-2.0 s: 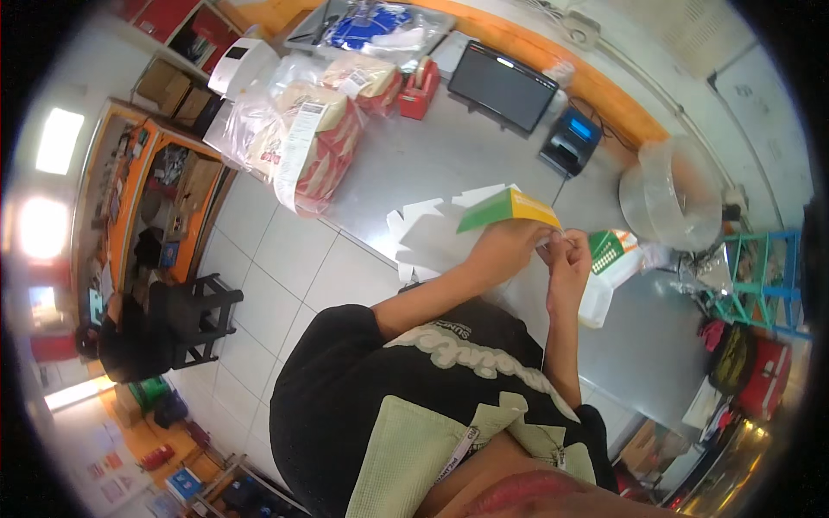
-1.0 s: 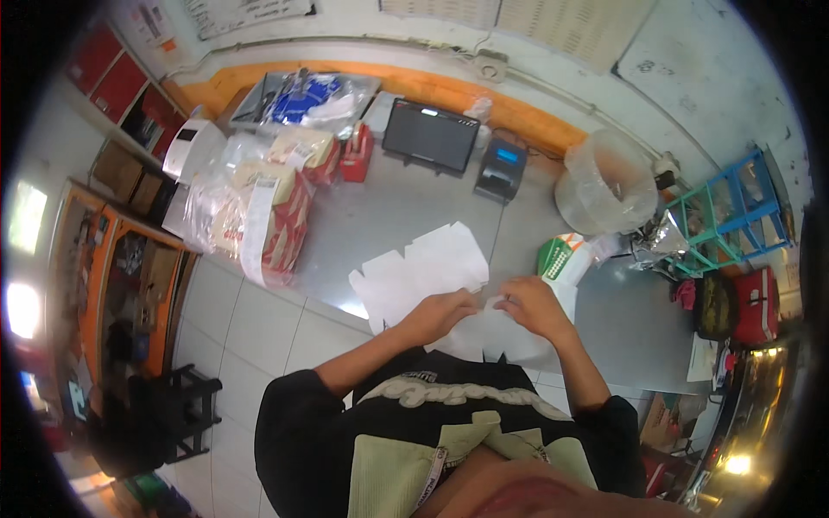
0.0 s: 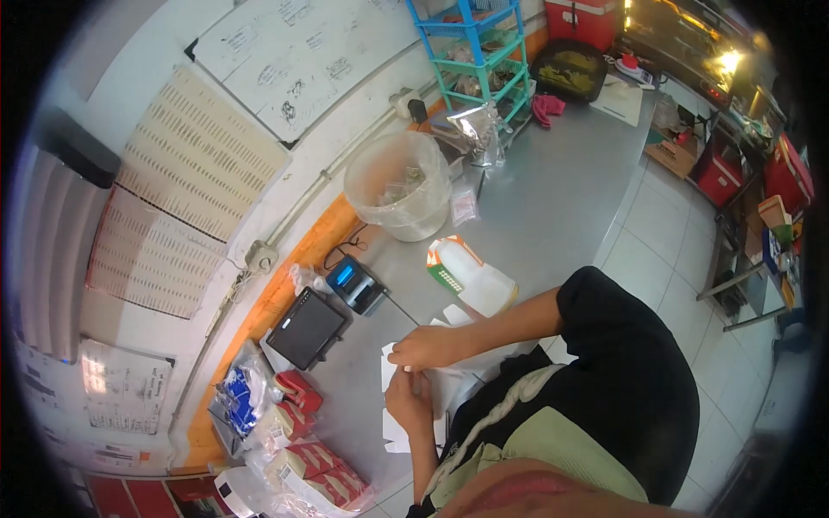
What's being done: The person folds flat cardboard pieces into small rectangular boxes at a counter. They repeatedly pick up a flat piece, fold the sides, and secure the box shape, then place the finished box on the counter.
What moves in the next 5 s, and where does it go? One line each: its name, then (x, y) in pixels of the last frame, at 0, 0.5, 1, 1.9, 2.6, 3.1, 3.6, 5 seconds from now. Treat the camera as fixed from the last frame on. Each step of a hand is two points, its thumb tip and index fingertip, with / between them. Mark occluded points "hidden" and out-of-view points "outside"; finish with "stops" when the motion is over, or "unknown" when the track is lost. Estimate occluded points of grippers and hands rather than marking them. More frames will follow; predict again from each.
printed cardboard food box: (438, 386) (432, 397) (436, 392) (421, 387) (413, 385) (433, 387) (417, 432) (416, 418)
left hand: (420, 372)/(411, 373) (404, 368)/(391, 364) (406, 367)/(406, 367) (382, 367)/(384, 375) (364, 376)/(351, 371) (402, 392)/(391, 387) (370, 428)/(365, 431) (388, 442)/(386, 432)
right hand: (414, 372)/(402, 360) (420, 361)/(391, 356) (426, 348)/(412, 353) (393, 363)/(383, 356) (405, 337)/(404, 334) (399, 367)/(398, 366) (381, 384)/(385, 384) (367, 377)/(375, 378)

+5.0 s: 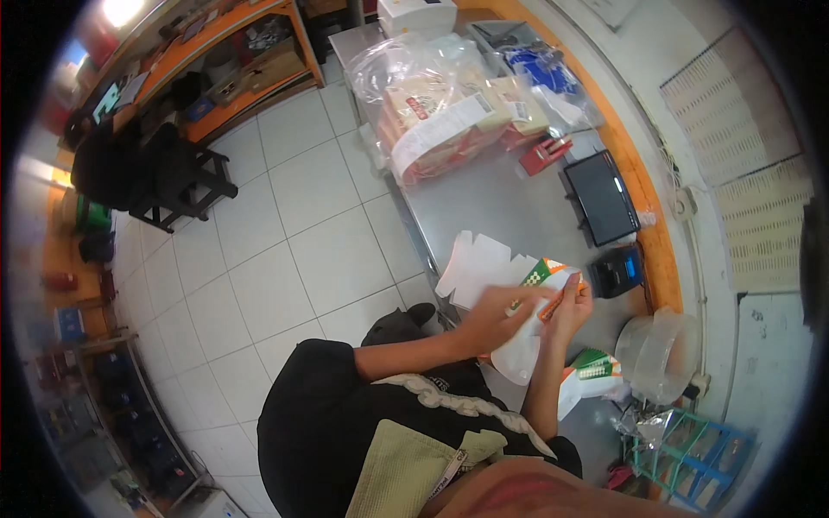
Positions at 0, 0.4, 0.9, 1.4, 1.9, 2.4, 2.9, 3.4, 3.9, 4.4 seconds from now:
printed cardboard food box: (531, 324) (531, 312) (526, 369) (568, 327) (581, 328) (592, 385) (607, 402) (577, 385) (602, 384) (602, 384)
printed cardboard food box: (482, 269) (482, 269) (482, 269) (482, 269) (482, 269) (482, 269) (482, 269) (482, 269) (520, 292) (504, 276)
left hand: (539, 303)/(545, 301) (529, 264)/(510, 278) (523, 342)/(528, 337) (564, 350)/(568, 336) (575, 340)/(582, 312) (549, 377)/(554, 375) (612, 372)/(600, 375) (572, 365)/(568, 344) (542, 323)/(560, 312) (466, 260)/(454, 237)
right hand: (572, 275)/(565, 279) (536, 314)/(541, 303) (525, 360)/(524, 351) (579, 343)/(600, 323) (581, 346)/(582, 344) (571, 364)/(574, 357) (587, 415)/(609, 404) (552, 402)/(575, 390) (576, 414)/(591, 406) (538, 309)/(551, 308)

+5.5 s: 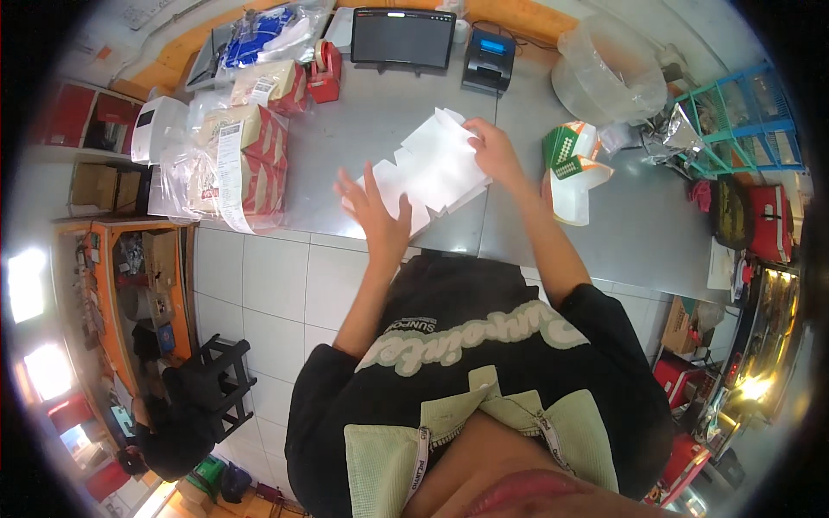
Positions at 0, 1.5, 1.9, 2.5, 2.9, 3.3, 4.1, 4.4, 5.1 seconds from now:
printed cardboard food box: (421, 171) (468, 165) (534, 163) (447, 148) (442, 143) (434, 143) (457, 92) (515, 239) (517, 227)
left hand: (407, 196)/(365, 162) (468, 105)/(444, 72) (455, 111)/(436, 99) (433, 109)/(431, 103) (441, 113)/(437, 112) (454, 112)/(446, 103) (445, 140)/(448, 138) (471, 221)/(484, 205) (479, 205)/(479, 197)
right hand: (472, 143)/(466, 130) (510, 119)/(507, 107) (459, 124)/(468, 83) (475, 111)/(465, 108) (473, 108)/(463, 101) (468, 116)/(460, 108) (448, 194)/(434, 210) (519, 183)/(512, 164) (520, 193)/(503, 184)

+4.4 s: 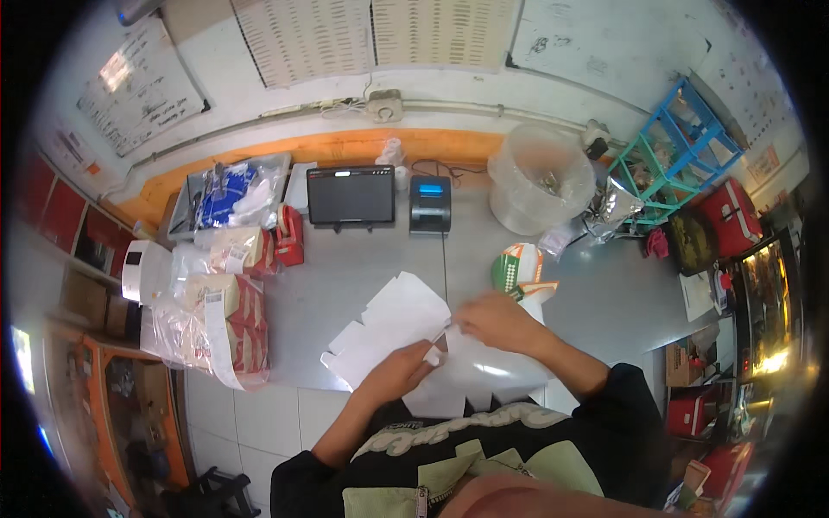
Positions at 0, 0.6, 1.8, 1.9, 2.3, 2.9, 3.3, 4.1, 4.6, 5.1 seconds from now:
printed cardboard food box: (474, 370) (477, 358) (438, 326) (426, 321) (414, 340) (410, 341) (405, 326) (442, 331) (418, 326) (398, 329)
left hand: (430, 367)/(439, 350) (433, 353)/(433, 345) (399, 323)/(391, 319) (395, 319)/(385, 314) (423, 307)/(410, 297) (409, 294)/(408, 292) (377, 292)/(370, 279) (412, 298)/(408, 292) (408, 294)/(405, 291) (406, 303)/(401, 296)
right hand: (464, 328)/(455, 313) (468, 335)/(451, 330) (446, 308)/(440, 282) (452, 305)/(442, 283) (444, 301)/(432, 301) (419, 293)/(421, 286) (430, 291)/(426, 288) (423, 288)/(425, 282) (440, 269)/(441, 276) (421, 287)/(420, 288)

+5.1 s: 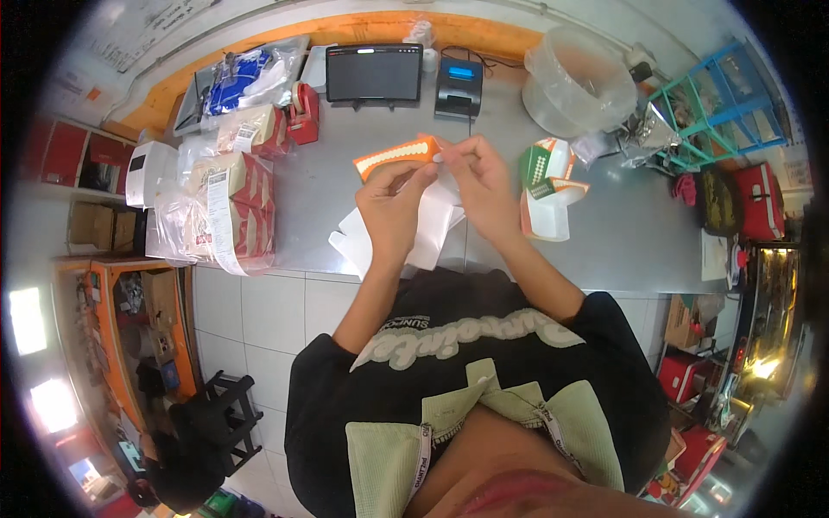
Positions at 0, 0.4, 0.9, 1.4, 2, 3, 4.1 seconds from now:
printed cardboard food box: (417, 197) (408, 173) (458, 237) (462, 295) (433, 229) (467, 243) (541, 183)
left hand: (429, 169)/(424, 162) (429, 192)/(424, 166) (423, 184)/(418, 183) (455, 262)/(453, 250) (478, 227)/(470, 207) (503, 227)/(498, 206) (530, 170)/(520, 177)
right hand: (448, 151)/(445, 153) (435, 175)/(435, 166) (460, 168)/(461, 161) (470, 261)/(462, 252) (496, 212)/(490, 185) (516, 247)/(517, 233) (559, 208)/(563, 171)

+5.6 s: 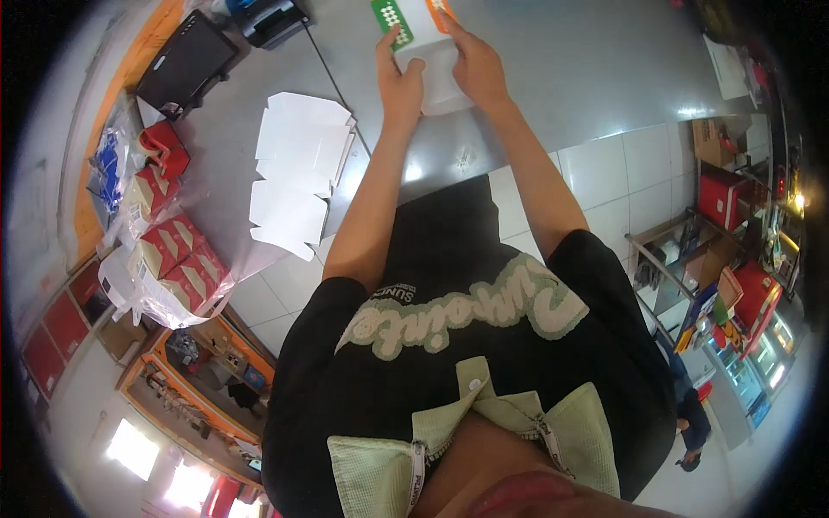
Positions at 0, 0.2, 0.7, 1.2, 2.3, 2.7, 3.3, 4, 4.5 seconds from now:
stack of nested cardboard boxes: (427, 62) (429, 44) (416, 130) (376, 171) (434, 69) stops
flat white cardboard box blank: (298, 174) (298, 174) (298, 174) (298, 174) (285, 182) (285, 192) (279, 187) (278, 199) (285, 206)
left hand: (417, 61)/(399, 31) (403, 39)/(404, 35) (410, 187)/(373, 126) (347, 171)/(326, 157) (283, 236)/(280, 227) (283, 235)/(278, 229) (302, 220)/(285, 206) (303, 226)/(253, 243) (263, 156)/(246, 144)
right hand: (463, 51)/(450, 18) (471, 61)/(469, 23) (467, 119)/(464, 66) (442, 146)/(415, 102) (327, 104)/(331, 84) (315, 126)/(316, 105) (316, 117)/(296, 96) (317, 131)/(293, 111) (299, 122)/(267, 120)

